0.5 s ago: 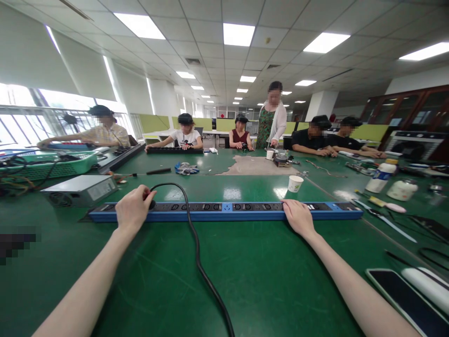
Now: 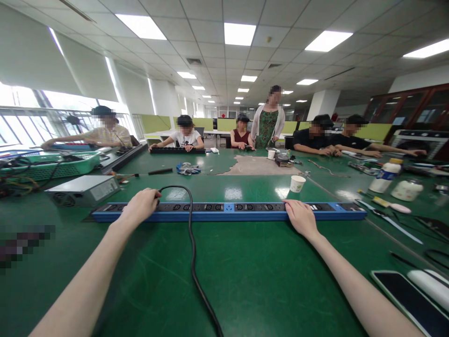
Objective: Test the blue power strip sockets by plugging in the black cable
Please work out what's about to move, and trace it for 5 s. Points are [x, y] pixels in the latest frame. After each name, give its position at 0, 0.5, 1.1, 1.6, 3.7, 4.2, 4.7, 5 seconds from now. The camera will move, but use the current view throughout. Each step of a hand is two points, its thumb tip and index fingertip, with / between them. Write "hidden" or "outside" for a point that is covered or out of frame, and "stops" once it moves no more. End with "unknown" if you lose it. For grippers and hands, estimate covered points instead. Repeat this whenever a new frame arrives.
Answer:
black power cable with plug: [193, 242] [197, 242] [200, 243] [199, 244] [203, 253] [198, 258] [195, 246] [192, 244]
left hand: [159, 199]/[161, 197] [156, 196]/[155, 195] [160, 199]/[156, 196] [160, 198]/[152, 201] [167, 200]/[169, 198] [165, 200]/[170, 197] [171, 200]/[165, 199] [173, 193]/[165, 194]

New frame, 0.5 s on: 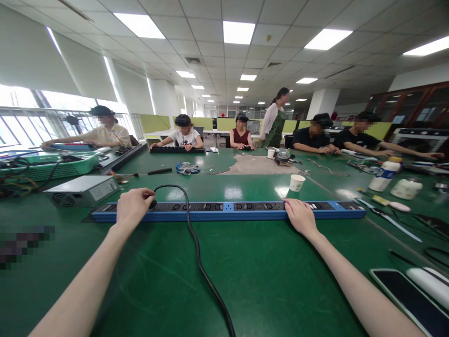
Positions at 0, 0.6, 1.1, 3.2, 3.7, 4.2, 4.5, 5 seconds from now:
black power cable with plug: [196, 242] [199, 242] [198, 244] [202, 253] [197, 258] [194, 246] [191, 244] [186, 243]
left hand: [155, 197]/[154, 195] [158, 199]/[155, 196] [159, 198]/[151, 201] [166, 200]/[168, 198] [164, 200]/[168, 197] [169, 200]/[164, 199] [171, 193]/[163, 194] [168, 193]/[159, 195]

